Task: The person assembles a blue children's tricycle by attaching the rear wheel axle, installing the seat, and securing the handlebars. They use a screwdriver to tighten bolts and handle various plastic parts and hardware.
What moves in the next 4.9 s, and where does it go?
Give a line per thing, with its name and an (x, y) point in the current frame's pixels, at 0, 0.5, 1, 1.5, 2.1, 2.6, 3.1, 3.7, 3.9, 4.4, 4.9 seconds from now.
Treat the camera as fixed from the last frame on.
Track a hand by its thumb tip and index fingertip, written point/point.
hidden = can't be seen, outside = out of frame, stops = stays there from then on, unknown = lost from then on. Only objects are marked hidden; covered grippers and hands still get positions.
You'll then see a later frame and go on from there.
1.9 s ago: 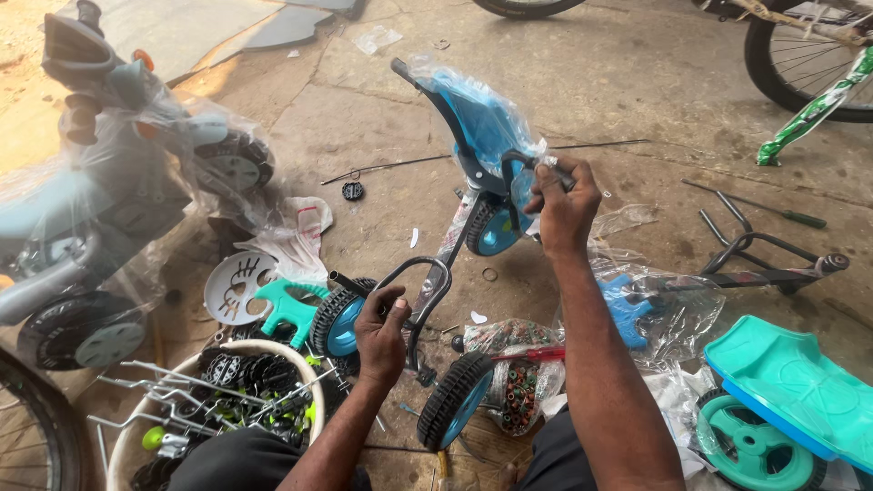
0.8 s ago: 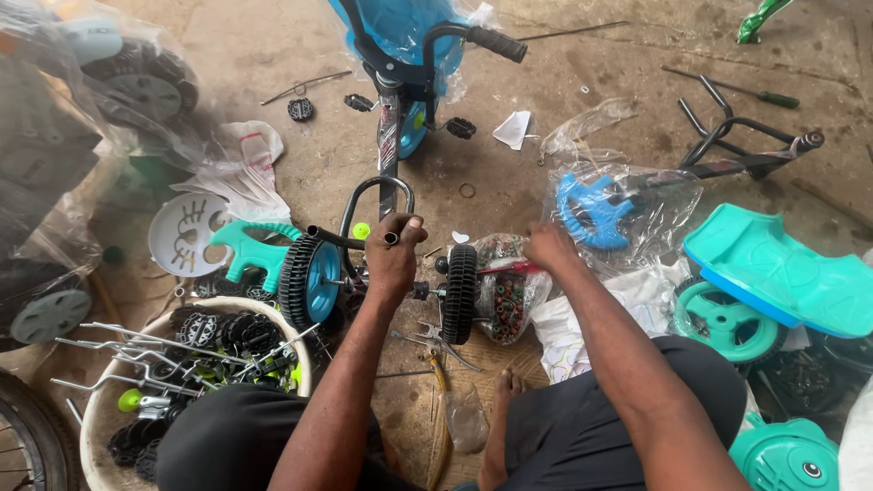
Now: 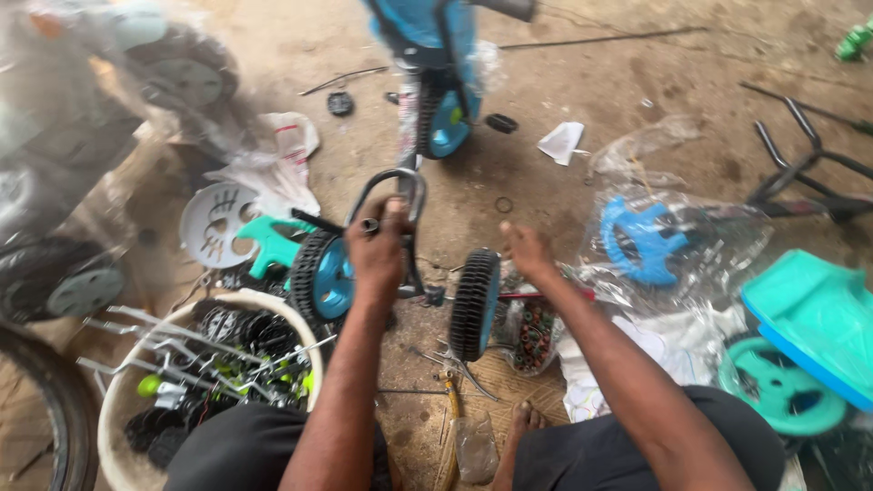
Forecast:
blue children's tricycle: (409, 143) (426, 163) (427, 159) (372, 154) (349, 166) (360, 151) stops
clear plastic bag: (671, 245) (671, 245) (671, 245) (671, 245) (671, 245) (671, 245) (671, 245) (671, 245) (635, 270) (584, 246) (564, 261)
left hand: (399, 203)/(406, 200) (320, 244)/(323, 219) (314, 222)/(335, 250) (342, 233)/(356, 248) (373, 221)/(365, 222) (538, 304)/(530, 294) (524, 344)/(517, 320) (536, 357)/(525, 336) (539, 349)/(524, 320) (501, 270)/(449, 212) (519, 312)/(519, 282)
right hand: (503, 225)/(504, 242) (421, 304)/(430, 259) (393, 282)/(398, 270) (405, 244)/(411, 228) (534, 315)/(525, 301) (561, 336)/(557, 321) (611, 325)/(607, 313) (621, 324)/(624, 312) (653, 254)/(648, 251) (664, 271)/(646, 257) (607, 262)/(604, 253)

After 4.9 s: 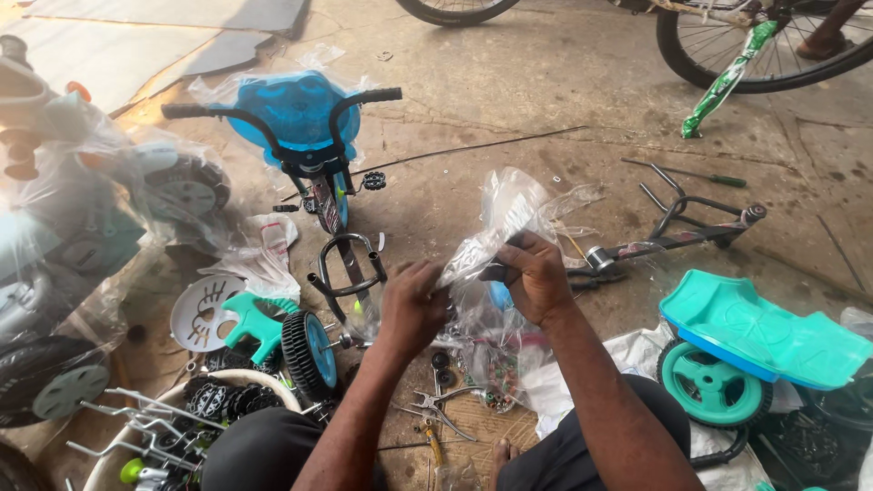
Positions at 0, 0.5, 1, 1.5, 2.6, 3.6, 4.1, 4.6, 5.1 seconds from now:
clear plastic bag: (484, 259) (396, 238) (397, 239) (404, 251) (488, 218) (465, 266) (538, 269) (485, 314) (548, 237)
left hand: (453, 285)/(450, 265) (299, 201)/(306, 202) (304, 205)/(309, 213) (299, 232)/(298, 234) (510, 316)/(500, 266) (429, 233)/(411, 225) (436, 270)/(438, 267) (476, 280)/(466, 276) (667, 280)/(658, 260)
right hand: (504, 246)/(503, 243) (512, 250)/(487, 253) (492, 261)/(489, 259) (517, 265)/(519, 249) (510, 264)/(522, 280) (514, 257)/(505, 249) (595, 210)/(597, 205) (489, 275)/(506, 256) (648, 273)/(678, 251)

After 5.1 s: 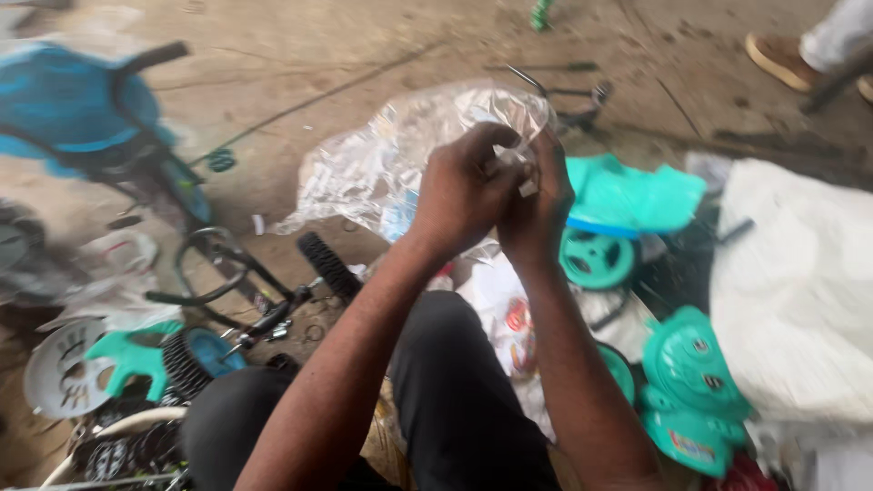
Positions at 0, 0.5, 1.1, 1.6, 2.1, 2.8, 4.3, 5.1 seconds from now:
clear plastic bag: (396, 157) (501, 159) (518, 280) (520, 272) (514, 299) (440, 302) (290, 323) (318, 296)
blue plastic seat: (603, 229) (603, 229) (603, 229) (582, 226) (537, 153) (474, 220) (281, 122) (374, 172)
teal plastic seat: (630, 195) (630, 195) (630, 195) (629, 194) (575, 129) (494, 242) (480, 315) (480, 315)
left hand: (520, 166)/(509, 148) (583, 231)/(572, 226) (544, 290)/(539, 289) (490, 220)/(485, 219) (536, 218)/(515, 213) (516, 231)/(483, 244) (235, 211)/(222, 202) (230, 176)/(231, 149)
right hand: (505, 164)/(525, 132) (534, 269)/(549, 252) (771, 313)/(779, 309) (602, 225)/(601, 223) (545, 210)/(556, 205) (512, 237)/(503, 226) (431, 101)/(455, 64) (468, 184)/(473, 174)

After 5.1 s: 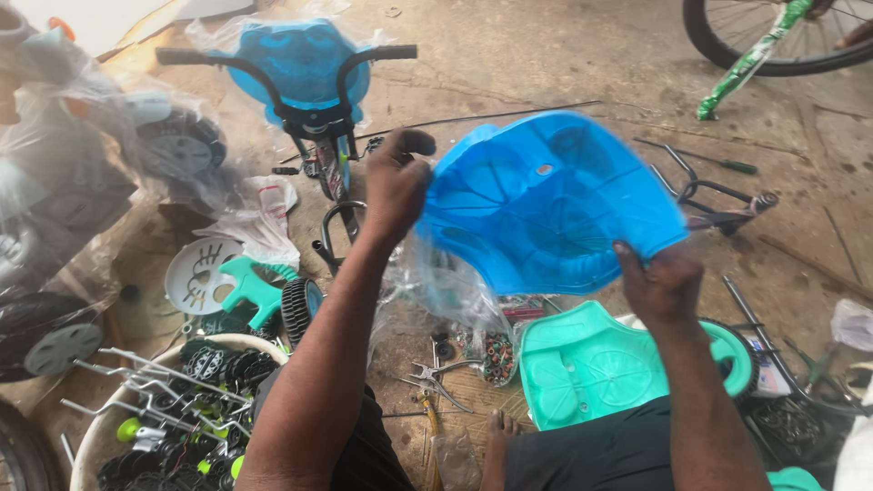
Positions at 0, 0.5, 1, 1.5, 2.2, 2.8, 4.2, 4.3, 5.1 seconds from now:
clear plastic bag: (443, 293) (477, 283) (463, 309) (485, 295) (462, 272) (521, 129) (430, 186) (448, 166) (529, 109)
blue plastic seat: (546, 205) (565, 260) (577, 276) (618, 272) (591, 289) (570, 201) (537, 254) (539, 250) (511, 164)
left hand: (420, 167)/(430, 146) (472, 166)/(488, 160) (458, 208)/(462, 199) (461, 232)/(457, 228) (568, 285)/(559, 270) (546, 245)/(526, 215) (542, 190)/(533, 192) (565, 215)/(557, 212) (395, 182)/(378, 158)
right hand: (618, 246)/(626, 239) (618, 279)/(607, 257) (623, 283)/(603, 263) (626, 279)/(614, 262) (570, 297)/(573, 294) (619, 253)/(629, 256) (562, 261)/(557, 244) (563, 260)/(561, 248) (565, 222)/(571, 206)

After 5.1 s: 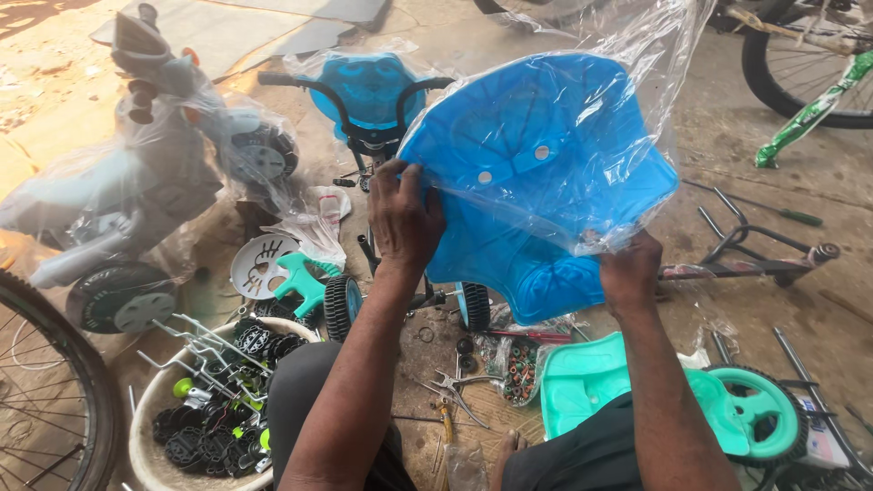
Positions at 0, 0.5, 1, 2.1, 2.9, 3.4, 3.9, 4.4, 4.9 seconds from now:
clear plastic bag: (559, 130) (538, 121) (595, 160) (507, 207) (547, 205) (581, 216) (536, 184) (584, 213) (552, 164)
blue plastic seat: (539, 177) (522, 179) (603, 182) (509, 248) (540, 226) (582, 209) (544, 179) (581, 211) (559, 164)
left hand: (433, 185)/(421, 162) (363, 178)/(365, 167) (469, 257)/(474, 259) (435, 212)/(448, 193) (480, 235)/(483, 232) (495, 345)/(500, 339) (557, 317)/(555, 268) (543, 334)/(543, 324) (527, 284)/(523, 273)
right hand: (588, 237)/(595, 223) (573, 231)/(585, 214) (622, 227)/(635, 235) (506, 329)/(499, 310) (563, 307)/(564, 297) (605, 292)/(607, 281) (574, 282)/(574, 280) (588, 289)/(602, 286) (581, 278)/(582, 273)

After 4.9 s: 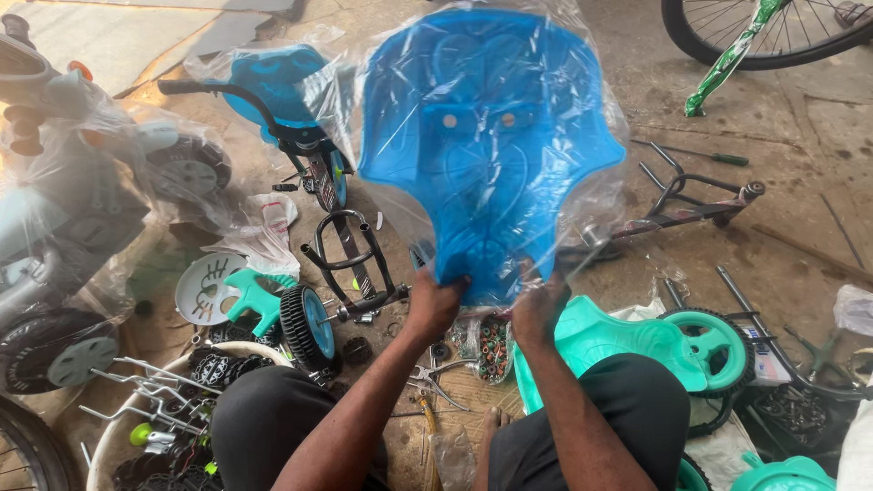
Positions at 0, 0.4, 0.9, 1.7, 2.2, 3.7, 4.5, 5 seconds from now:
clear plastic bag: (477, 150) (454, 148) (389, 128) (394, 146) (346, 157) (417, 154) (288, 206) (264, 271)
blue plastic seat: (484, 150) (465, 151) (402, 128) (401, 146) (361, 163) (416, 146) (290, 213) (265, 277)
left hand: (471, 275)/(467, 265) (433, 264)/(437, 263) (393, 243)/(396, 238) (402, 291)/(390, 288) (480, 186)/(487, 154) (347, 266)/(357, 224) (188, 170)/(166, 120) (154, 223)/(162, 202)
right hand: (523, 261)/(524, 255) (643, 193)/(645, 180) (510, 254)/(512, 250) (455, 259)/(451, 249) (440, 267)/(442, 254) (464, 258)/(456, 242) (477, 208)/(481, 161) (371, 286)/(372, 277)

